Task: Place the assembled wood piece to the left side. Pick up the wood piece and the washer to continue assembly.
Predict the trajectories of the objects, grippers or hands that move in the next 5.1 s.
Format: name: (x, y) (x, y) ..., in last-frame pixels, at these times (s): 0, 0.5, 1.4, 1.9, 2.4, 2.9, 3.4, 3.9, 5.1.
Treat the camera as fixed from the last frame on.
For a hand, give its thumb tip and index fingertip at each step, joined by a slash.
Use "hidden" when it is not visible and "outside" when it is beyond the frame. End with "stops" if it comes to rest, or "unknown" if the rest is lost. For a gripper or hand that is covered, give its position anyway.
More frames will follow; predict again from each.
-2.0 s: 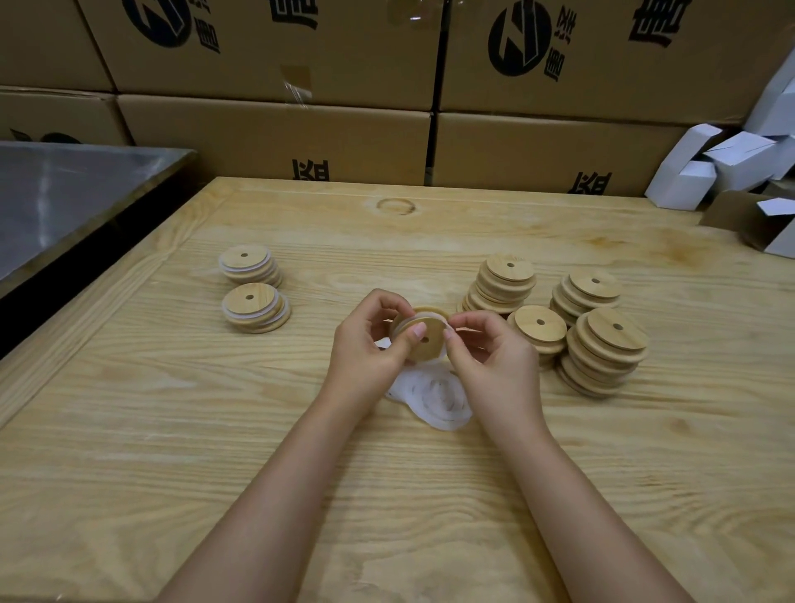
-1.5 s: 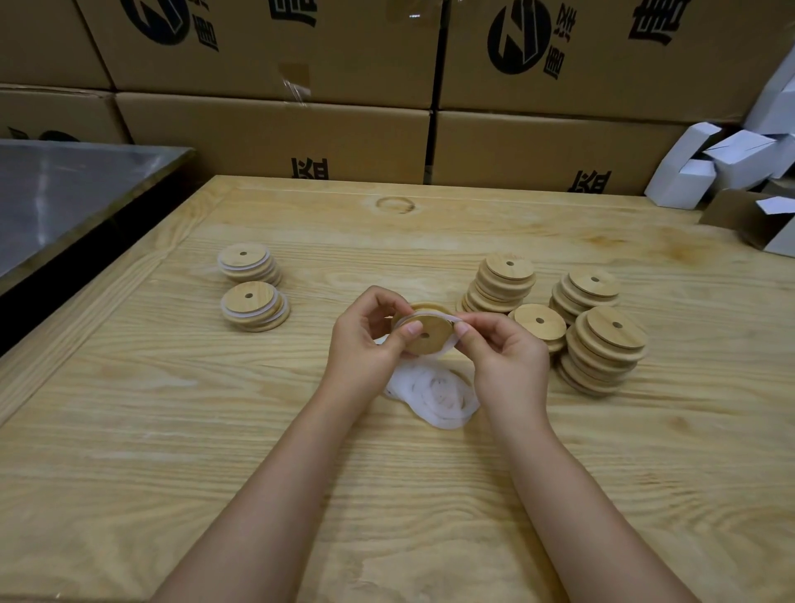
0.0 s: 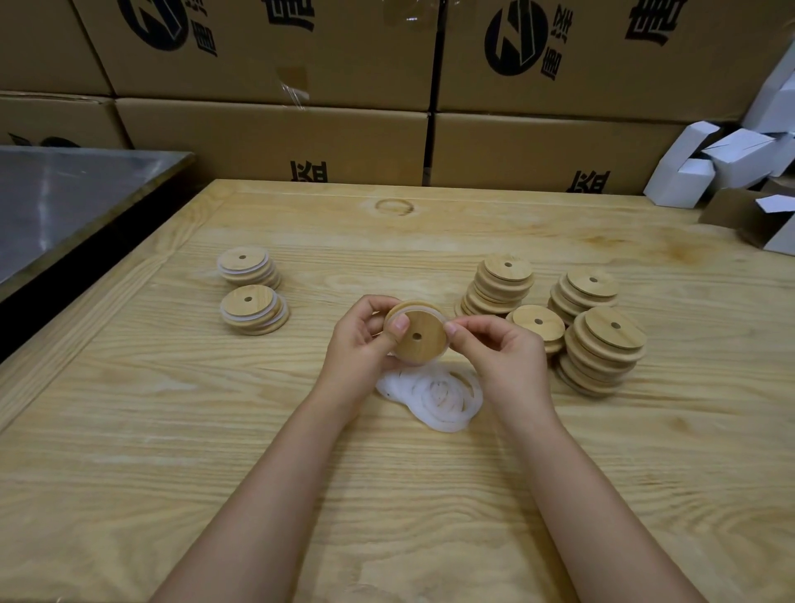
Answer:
round wooden lid with hole: (417, 333) (400, 337) (400, 331) (337, 280) (232, 294) (245, 295) stops
white silicone washer: (419, 334) (402, 341) (401, 336) (337, 284) (232, 297) (245, 298) stops
round wooden lid with hole: (612, 331) (612, 331) (612, 331) (612, 331) (612, 331) (612, 331) (606, 325) (599, 319) (410, 330)
left hand: (408, 318)/(403, 308) (392, 309)/(409, 310) (388, 307)/(406, 307) (344, 291)/(312, 263) (249, 282)/(202, 288) (257, 294)/(211, 295) (348, 313)/(349, 299) (354, 317)/(366, 309) (408, 331)/(407, 303)
right hand: (447, 325)/(447, 325) (442, 331)/(432, 319) (431, 331)/(422, 314) (451, 330)/(437, 315) (454, 329)/(440, 324) (473, 327)/(462, 321) (572, 306)/(614, 284) (562, 296)/(580, 273) (458, 373)/(446, 359)

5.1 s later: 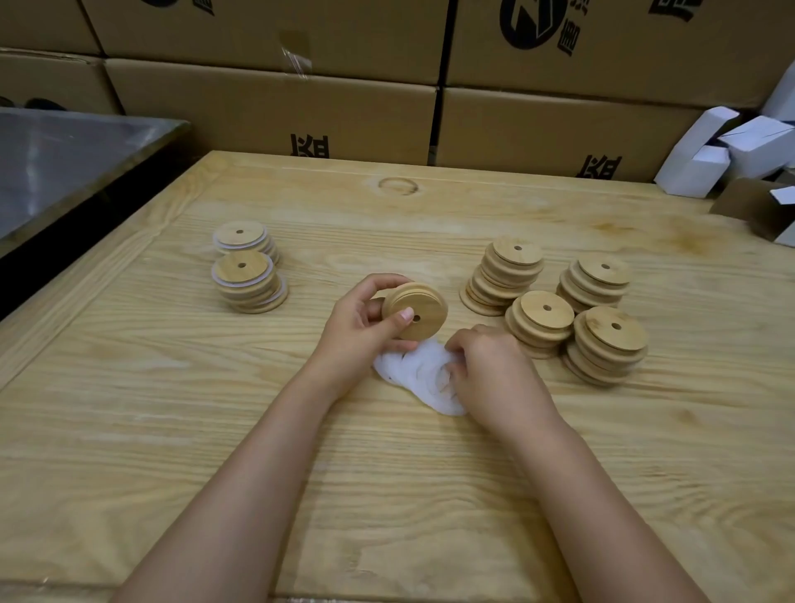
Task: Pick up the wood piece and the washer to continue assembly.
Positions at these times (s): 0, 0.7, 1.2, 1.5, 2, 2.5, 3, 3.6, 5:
round wooden lid with hole: (415, 312) (426, 316) (434, 321) (435, 321) (436, 322) (431, 323) (429, 318) (424, 311) (438, 313)
left hand: (412, 313)/(412, 284) (424, 305)/(429, 299) (429, 302)/(429, 307) (427, 308)/(421, 308) (424, 313)/(418, 315) (413, 306)/(408, 310) (409, 307)/(415, 289) (403, 305)/(416, 284) (444, 328)/(427, 309)
right hand: (461, 358)/(449, 344) (454, 305)/(449, 301) (457, 307)/(453, 299) (460, 308)/(457, 304) (460, 308)/(459, 306) (454, 310)/(457, 305) (457, 313)/(455, 314) (453, 318)/(455, 319) (473, 299)/(468, 299)

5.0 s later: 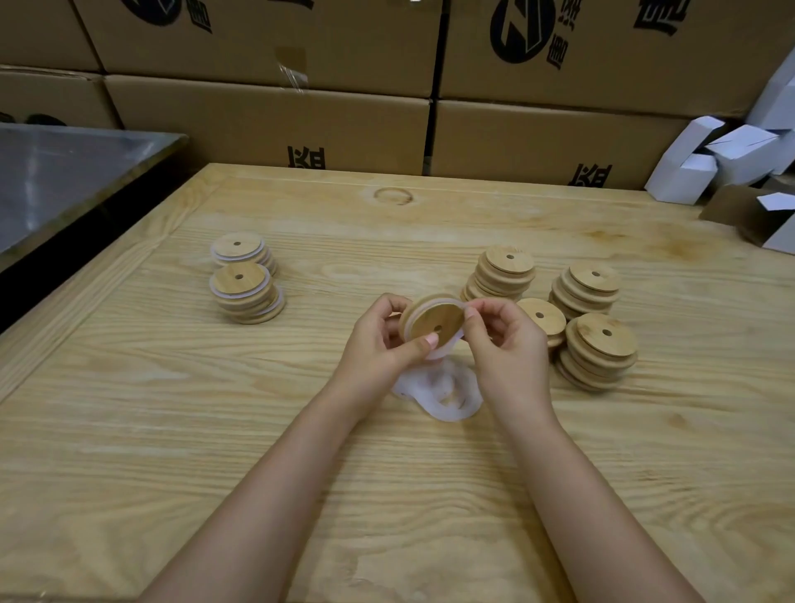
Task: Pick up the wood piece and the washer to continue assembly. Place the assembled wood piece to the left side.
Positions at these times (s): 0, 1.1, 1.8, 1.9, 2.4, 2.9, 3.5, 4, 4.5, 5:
round wooden lid with hole: (432, 322) (421, 324) (416, 319) (419, 320) (406, 329) (401, 340) (416, 315) (328, 277) (229, 277) (237, 271)
white silicone washer: (435, 329) (422, 328) (418, 319) (420, 319) (407, 332) (401, 343) (416, 323) (328, 283) (229, 282) (237, 276)
left hand: (439, 337)/(422, 318) (422, 328)/(412, 324) (416, 317)/(417, 312) (416, 317)/(417, 310) (402, 314)/(422, 306) (405, 328)/(428, 328) (411, 308)/(422, 286) (361, 289)/(307, 254) (263, 276)/(198, 264) (263, 273)/(168, 250)
right hand: (467, 307)/(462, 308) (450, 317)/(453, 316) (446, 320)/(447, 319) (448, 320)/(447, 320) (452, 326)/(442, 319) (451, 333)/(438, 326) (448, 318)/(442, 304) (445, 327)/(438, 309) (447, 331)/(434, 315) (532, 302)/(548, 284)

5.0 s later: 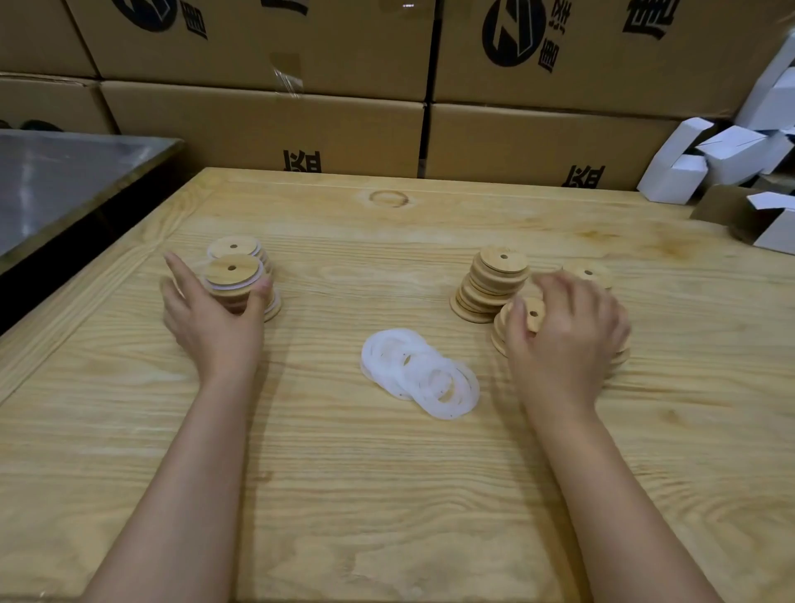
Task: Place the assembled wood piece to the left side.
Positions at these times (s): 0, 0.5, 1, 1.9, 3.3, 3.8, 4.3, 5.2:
round wooden lid with hole: (595, 334) (594, 333) (441, 329) (413, 325) (428, 340) (427, 335) (429, 334) (409, 316)
white silicone washer: hidden hidden hidden hidden (430, 340) (429, 340) (431, 339) (411, 320)
left hand: (259, 274)/(164, 253) (246, 281)/(241, 245) (367, 295)/(379, 294) (403, 323)/(412, 286) (415, 323)/(404, 324) (408, 324)/(402, 325) (405, 325)/(408, 319) (389, 317)/(395, 300)
right hand: (525, 300)/(541, 283) (568, 322)/(596, 291) (419, 332)/(431, 285) (449, 371)/(450, 366) (450, 318)/(451, 316) (455, 322)/(452, 323) (455, 324)/(453, 327) (440, 317)/(441, 317)

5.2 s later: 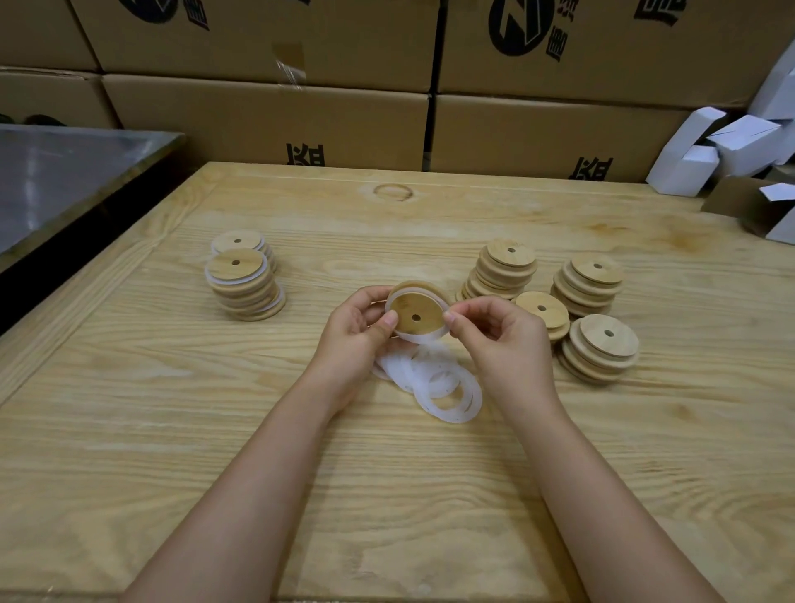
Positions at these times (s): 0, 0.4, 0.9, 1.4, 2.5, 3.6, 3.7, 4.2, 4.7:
round wooden lid with hole: (416, 311) (434, 305) (415, 301) (424, 321) (434, 334) (420, 321) (420, 321) (417, 323) (405, 331)
white silicone washer: (417, 315) (437, 310) (416, 305) (426, 323) (435, 332) (422, 322) (421, 322) (420, 325) (405, 336)
left hand: (395, 312)/(401, 295) (415, 321)/(413, 302) (395, 312)/(403, 296) (428, 325)/(423, 314) (430, 330)/(432, 321) (410, 321)/(414, 310) (410, 320)/(414, 309) (408, 315)/(417, 306) (399, 312)/(416, 310)
right hand: (447, 312)/(448, 312) (464, 306)/(465, 310) (448, 311)/(449, 313) (451, 309)/(452, 309) (448, 308)/(450, 308) (444, 315)/(449, 316) (447, 314)/(452, 316) (448, 309)/(447, 318) (451, 322)/(443, 323)

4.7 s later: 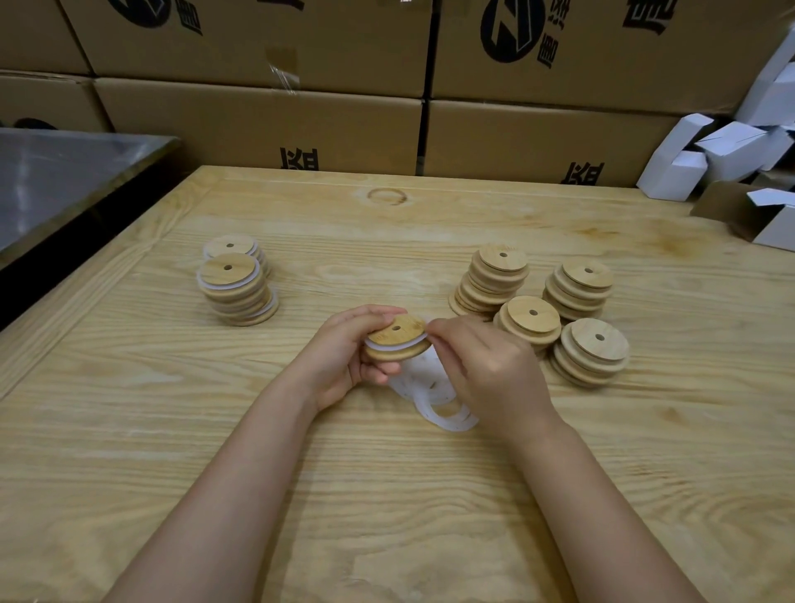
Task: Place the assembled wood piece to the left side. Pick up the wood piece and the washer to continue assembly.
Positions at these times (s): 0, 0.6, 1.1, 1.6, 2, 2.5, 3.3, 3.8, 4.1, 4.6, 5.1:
round wooden lid with hole: (396, 336) (389, 335) (395, 324) (305, 283) (292, 300) (301, 301) stops
white silicone washer: (396, 341) (389, 340) (396, 329) (305, 288) (292, 304) (300, 306) stops
round wooden lid with hole: (598, 341) (598, 341) (598, 341) (598, 341) (598, 341) (598, 341) (587, 335) (471, 307) (419, 333) stops
white silicone washer: hidden hidden hidden hidden hidden hidden hidden hidden hidden (442, 392) (443, 376)
left hand: (391, 317)/(409, 315) (382, 318)/(403, 321) (384, 305)/(395, 298) (313, 287)/(284, 263) (314, 292)/(278, 281) (315, 304)/(274, 306) (315, 289)/(300, 269) (395, 294)/(405, 301) (424, 318)/(427, 327) (418, 324)/(431, 295) (413, 309)/(433, 300)
right hand: (443, 327)/(435, 327) (439, 335)/(432, 331) (447, 332)/(423, 297) (437, 330)/(428, 286) (434, 332)/(420, 295) (456, 325)/(435, 301) (555, 332)/(617, 290) (442, 326)/(486, 261) (397, 361)/(423, 284) (445, 378)/(444, 368) (448, 345)/(447, 348)

